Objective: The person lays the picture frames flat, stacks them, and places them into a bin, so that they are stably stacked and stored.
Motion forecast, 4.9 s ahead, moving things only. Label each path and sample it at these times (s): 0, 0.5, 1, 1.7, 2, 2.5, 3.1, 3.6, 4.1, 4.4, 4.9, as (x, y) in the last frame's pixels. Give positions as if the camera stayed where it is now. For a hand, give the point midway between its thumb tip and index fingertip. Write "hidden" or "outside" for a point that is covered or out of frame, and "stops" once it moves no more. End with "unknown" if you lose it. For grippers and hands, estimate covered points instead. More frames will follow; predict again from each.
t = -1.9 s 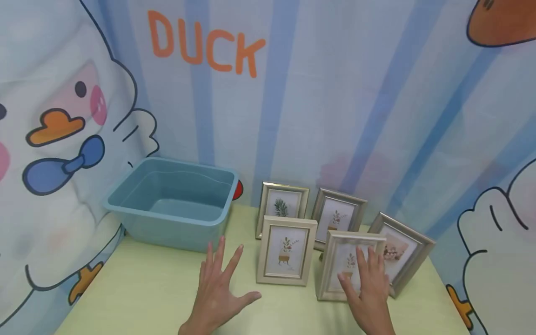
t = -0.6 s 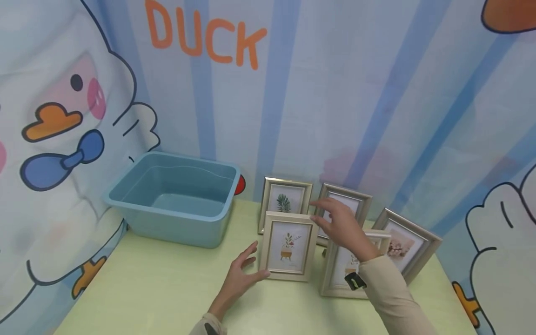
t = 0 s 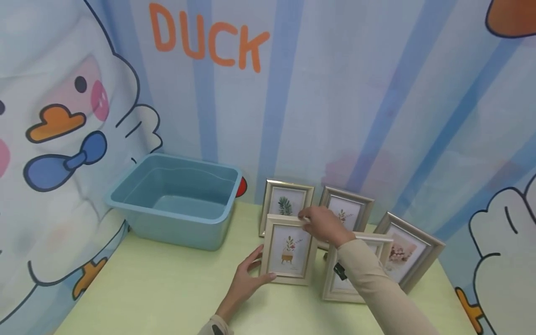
cream picture frame with plant print: (289, 250) (288, 252) (285, 250) (281, 241) (281, 245) (277, 254) (279, 266) (278, 267) (277, 269) (274, 273) (275, 278)
left hand: (269, 251) (268, 252) (261, 253) (254, 253) (251, 254) (244, 251) (243, 253) (242, 246) (249, 246) stops
right hand: (297, 218) (297, 223) (298, 227) (306, 224) (308, 231) (308, 245) (305, 252) (303, 260) (301, 265) (298, 271) (299, 274)

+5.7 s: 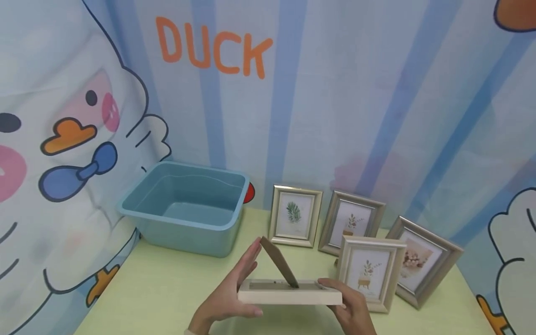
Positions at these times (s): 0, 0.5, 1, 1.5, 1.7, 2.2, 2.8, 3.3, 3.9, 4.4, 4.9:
cream picture frame with plant print: (290, 291) (293, 288) (297, 281) (294, 282) (290, 279) (282, 282) (281, 289) (281, 297) (281, 296) (281, 301) (280, 303)
left hand: (259, 263) (262, 266) (254, 264) (253, 266) (252, 263) (247, 256) (247, 259) (249, 262) (248, 260) (248, 276) (247, 277)
right hand: (316, 281) (318, 278) (322, 277) (319, 274) (316, 274) (323, 264) (316, 273) (314, 279) (316, 284) (316, 290) (313, 296)

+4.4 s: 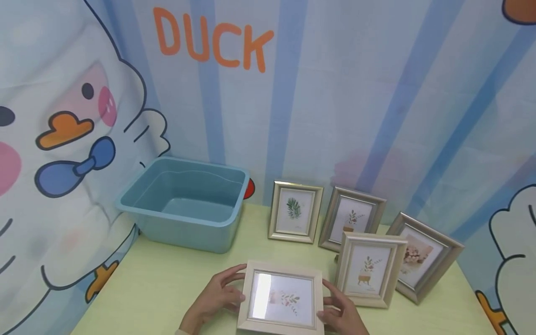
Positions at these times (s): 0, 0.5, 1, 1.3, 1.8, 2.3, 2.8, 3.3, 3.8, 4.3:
left hand: (248, 272) (247, 274) (248, 278) (248, 277) (248, 274) (249, 273) (249, 275) (247, 262) (281, 251) (326, 260)
right hand: (316, 286) (313, 293) (314, 295) (312, 295) (313, 292) (313, 288) (312, 290) (327, 284) (372, 249) (392, 237)

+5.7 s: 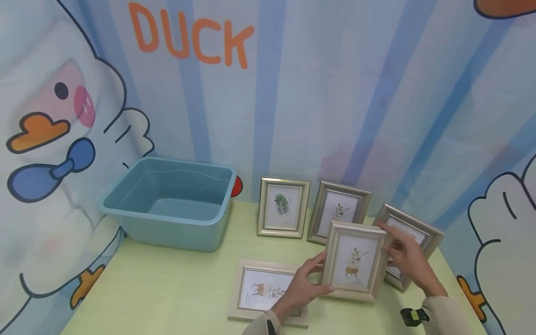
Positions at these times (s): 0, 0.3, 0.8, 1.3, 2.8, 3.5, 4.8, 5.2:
champagne picture frame with plant print: (355, 261) (354, 256) (349, 241) (342, 237) (318, 259) (316, 267) (305, 274) (305, 284)
left hand: (325, 260) (319, 259) (301, 248) (294, 249) (272, 248) (270, 250) (270, 244) (270, 253)
right hand: (371, 230) (376, 226) (379, 221) (375, 227) (346, 259) (341, 249) (328, 267) (326, 271)

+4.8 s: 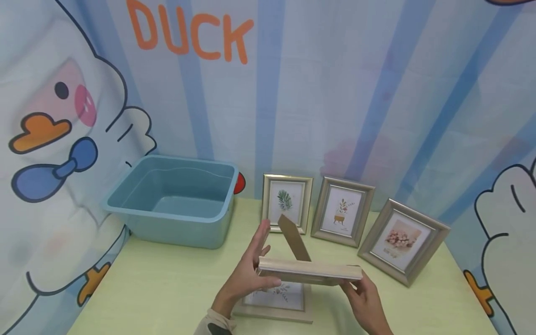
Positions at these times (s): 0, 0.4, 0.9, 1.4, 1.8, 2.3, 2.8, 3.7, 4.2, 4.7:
champagne picture frame with plant print: (309, 271) (309, 280) (309, 277) (312, 269) (311, 268) (308, 264) (304, 275) (297, 277) (294, 280) (291, 278)
left hand: (274, 241) (274, 250) (273, 252) (266, 255) (268, 255) (268, 242) (266, 242) (261, 241) (257, 238) (253, 244)

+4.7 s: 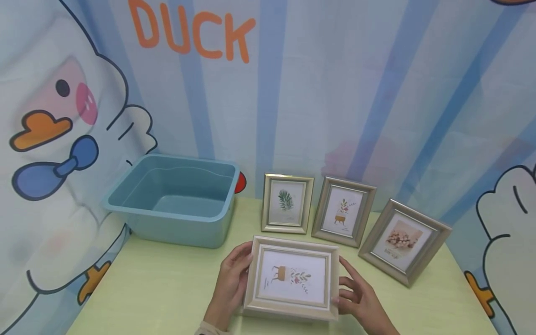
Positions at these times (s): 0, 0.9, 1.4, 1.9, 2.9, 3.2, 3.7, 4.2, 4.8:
champagne picture frame with plant print: (292, 278) (292, 284) (288, 285) (282, 282) (277, 281) stops
left hand: (254, 243) (252, 261) (251, 261) (248, 259) (245, 260) stops
right hand: (329, 268) (328, 273) (324, 274) (318, 272) (310, 276) stops

